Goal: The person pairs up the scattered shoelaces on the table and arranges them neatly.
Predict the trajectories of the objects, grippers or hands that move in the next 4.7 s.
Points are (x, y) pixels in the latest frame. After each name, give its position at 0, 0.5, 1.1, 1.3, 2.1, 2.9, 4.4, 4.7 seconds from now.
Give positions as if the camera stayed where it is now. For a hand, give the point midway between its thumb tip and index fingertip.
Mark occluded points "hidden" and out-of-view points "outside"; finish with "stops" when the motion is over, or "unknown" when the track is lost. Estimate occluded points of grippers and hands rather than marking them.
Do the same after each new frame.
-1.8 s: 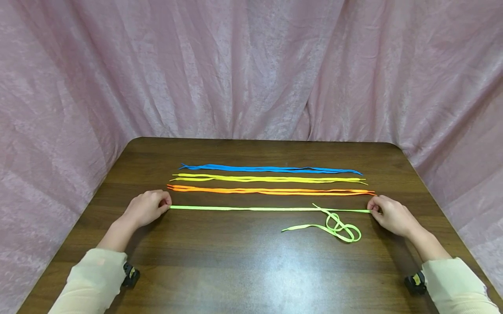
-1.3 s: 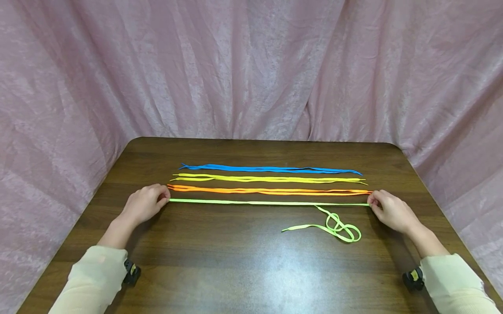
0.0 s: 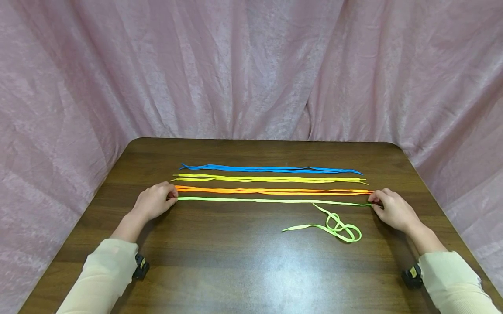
neon green shoelace: (336, 228) (336, 228) (336, 228) (336, 228) (336, 228) (330, 228) (334, 237) (325, 225)
left hand: (175, 198) (179, 196) (216, 203) (232, 207) (282, 225) (290, 232) (263, 232) (245, 230)
right hand: (368, 204) (363, 202) (351, 204) (347, 206) (329, 217) (327, 229) (340, 216) (343, 215)

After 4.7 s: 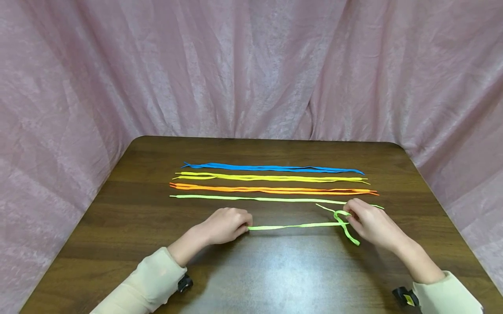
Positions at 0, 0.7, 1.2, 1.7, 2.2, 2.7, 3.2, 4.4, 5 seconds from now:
neon green shoelace: (326, 224) (316, 219) (302, 217) (290, 218) (281, 215) (273, 213) (271, 210) (272, 206) (274, 204)
left hand: (247, 228) (221, 224) (203, 221) (185, 220) (171, 216) (163, 212) (158, 208) (160, 200) (166, 199)
right hand: (344, 214) (346, 216) (355, 214) (361, 214) (365, 215) (369, 213) (373, 211) (380, 209) (378, 208)

